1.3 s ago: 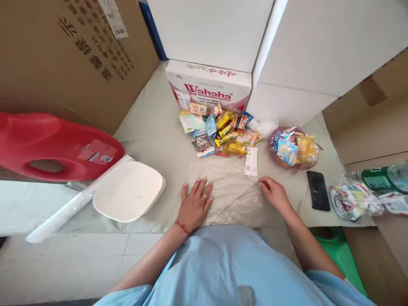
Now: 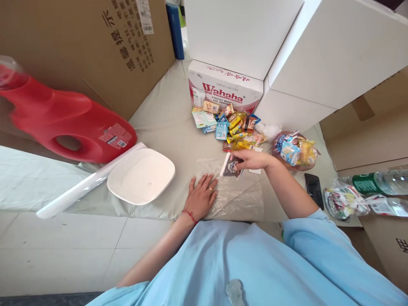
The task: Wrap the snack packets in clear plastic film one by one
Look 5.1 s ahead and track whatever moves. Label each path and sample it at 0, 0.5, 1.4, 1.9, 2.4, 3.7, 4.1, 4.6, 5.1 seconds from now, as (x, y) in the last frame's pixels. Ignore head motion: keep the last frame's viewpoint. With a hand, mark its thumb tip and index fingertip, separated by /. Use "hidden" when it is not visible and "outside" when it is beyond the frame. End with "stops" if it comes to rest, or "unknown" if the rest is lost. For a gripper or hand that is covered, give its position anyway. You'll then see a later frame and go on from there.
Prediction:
brown and blue snack packet: (231, 166) (228, 181) (230, 180) (231, 179) (227, 179) (227, 178) (224, 175) (225, 172) (133, 180)
clear plastic film sheet: (231, 189) (227, 188) (225, 175) (221, 173) (215, 177) (232, 179) (224, 175) (225, 172) (134, 180)
left hand: (215, 192)/(218, 181) (208, 197)/(213, 183) (192, 169)/(196, 164) (226, 187)/(233, 178) (221, 190)/(231, 183) (232, 191)/(235, 182) (228, 191)/(233, 184) (182, 208)/(191, 208) (157, 216)/(164, 213)
right hand: (233, 169)/(230, 165) (237, 180)/(232, 178) (241, 163)/(237, 163) (227, 163)/(227, 160) (230, 185)/(224, 182) (245, 178)/(245, 177) (229, 174)/(225, 176) (225, 178)/(222, 175) (139, 171)/(136, 172)

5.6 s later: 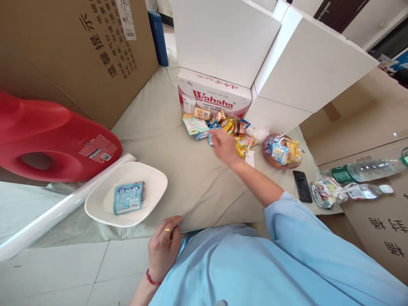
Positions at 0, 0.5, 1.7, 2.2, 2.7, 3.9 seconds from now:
brown and blue snack packet: (128, 197) (128, 197) (128, 197) (128, 197) (128, 197) (203, 162)
clear plastic film sheet: (130, 197) (130, 197) (130, 197) (130, 197) (130, 197) (199, 162)
white square bowl: (126, 194) (126, 194) (126, 194) (126, 194) (126, 194) (204, 164)
red basket of snacks: (282, 151) (282, 151) (282, 151) (285, 149) (303, 147) (306, 126)
clear plastic film sheet: hidden hidden (238, 185) (226, 192) (215, 195) (228, 186)
left hand: (175, 226)/(182, 221) (183, 219)/(188, 218) (241, 185)/(235, 182) (229, 190)/(222, 190) (218, 194)/(210, 195) (214, 190)/(220, 189)
right hand: (213, 135)/(206, 133) (259, 131)/(257, 129) (246, 171)/(245, 173) (277, 164)/(277, 162) (298, 160)/(298, 160) (289, 176)/(285, 175)

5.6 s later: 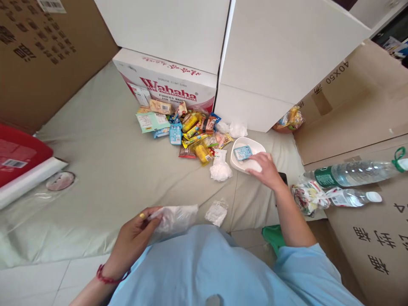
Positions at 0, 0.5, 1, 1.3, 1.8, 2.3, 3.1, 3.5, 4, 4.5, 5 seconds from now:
clear plastic film sheet: (175, 220) (167, 210) (174, 205) (179, 193) (190, 197) (178, 204) (161, 202) (166, 201) (169, 200) (184, 200) (174, 206)
clear plastic film sheet: (217, 212) (214, 205) (210, 172) (214, 173) stops
left hand: (166, 213)/(162, 211) (156, 208)/(151, 208) (161, 199)/(161, 205) (163, 191)/(169, 190) (167, 198)/(167, 207) (160, 204)/(162, 210) (164, 217)/(166, 216) (152, 210)/(162, 207) (153, 207)/(158, 208) (180, 201)/(179, 189) (181, 216)/(182, 208)
right hand: (250, 163)/(249, 158) (216, 206)/(212, 196) (204, 191)/(203, 177) (189, 203)/(191, 205) (209, 192)/(214, 192) (185, 207)/(188, 196) (157, 216)/(168, 206) (168, 204)/(176, 202) (178, 198)/(182, 198) (193, 223)/(190, 224) (192, 208)/(200, 179)

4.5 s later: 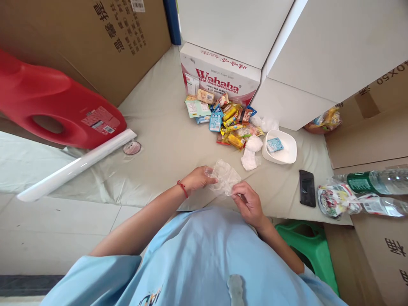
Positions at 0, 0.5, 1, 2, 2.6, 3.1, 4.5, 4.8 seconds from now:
clear plastic film sheet: (224, 178) (219, 180) (204, 179) (215, 181) (208, 183) (212, 178) (196, 173) (206, 172)
yellow snack packet: (235, 140) (235, 140) (235, 140) (233, 138) (212, 175) (213, 175) (210, 174) (210, 173)
left hand: (220, 178)/(215, 169) (225, 189)/(225, 183) (179, 194)/(169, 182) (198, 183)/(199, 170) (190, 186)/(195, 171) (181, 191)/(186, 190) (168, 161)/(174, 158) (201, 173)/(200, 175)
right hand: (235, 196)/(232, 196) (233, 184)/(237, 163) (231, 162)/(232, 166) (234, 143)/(235, 135) (217, 182)/(214, 169) (238, 194)/(234, 196) (217, 186)/(208, 184) (214, 184)/(211, 181)

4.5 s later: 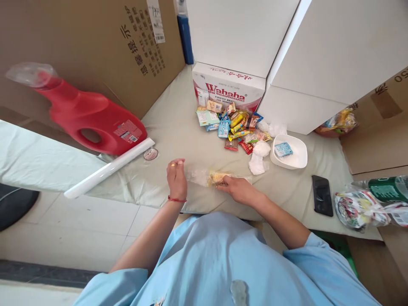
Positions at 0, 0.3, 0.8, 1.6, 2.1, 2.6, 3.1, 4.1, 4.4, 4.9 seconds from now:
clear plastic film sheet: (205, 177) (215, 176) (229, 178) (215, 173) (290, 155) (291, 155) hidden hidden hidden hidden
clear plastic film sheet: (256, 165) (256, 165) (256, 165) (256, 165) (256, 165) (256, 165) (257, 162) (238, 178) (241, 182) (233, 179)
yellow snack packet: (218, 178) (219, 177) (223, 175) (215, 173) (289, 155) stops
left hand: (181, 165)/(186, 162) (210, 177)/(209, 179) (221, 187)/(228, 178) (189, 193)/(192, 190) (193, 192)/(195, 188) (192, 191)/(195, 190) (217, 167)/(218, 173) (231, 181)/(228, 187) (225, 184)/(223, 188) (220, 176)/(228, 186)
right hand: (225, 190)/(216, 188) (222, 187)/(219, 185) (243, 182)/(243, 176) (218, 179)/(216, 173) (301, 153)/(298, 149) (269, 161)/(266, 157) (256, 169)/(252, 170) (250, 178)/(252, 180) (257, 175)/(259, 178) (244, 185)/(246, 188)

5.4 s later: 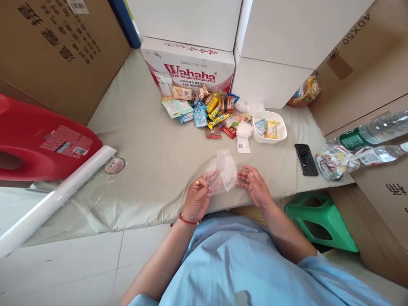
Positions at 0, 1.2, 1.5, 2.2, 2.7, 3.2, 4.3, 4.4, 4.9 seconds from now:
clear plastic film sheet: (221, 172) (212, 160) (221, 167) (230, 159) (230, 171) (220, 170) (213, 171) (214, 170) (205, 173)
left hand: (216, 188)/(206, 190) (169, 178)/(154, 178) (169, 180)/(175, 174) (217, 175)/(217, 178) (221, 166)/(220, 167) (198, 162)/(195, 167) (191, 173)/(196, 163) (187, 168)/(189, 156) (177, 176)/(168, 162)
right hand: (248, 173)/(243, 169) (254, 167)/(253, 165) (250, 189)/(244, 193) (238, 178)/(230, 178) (245, 187)/(238, 185) (244, 158)/(245, 161) (229, 148)/(230, 150) (233, 146)/(232, 146) (220, 203)/(212, 196)

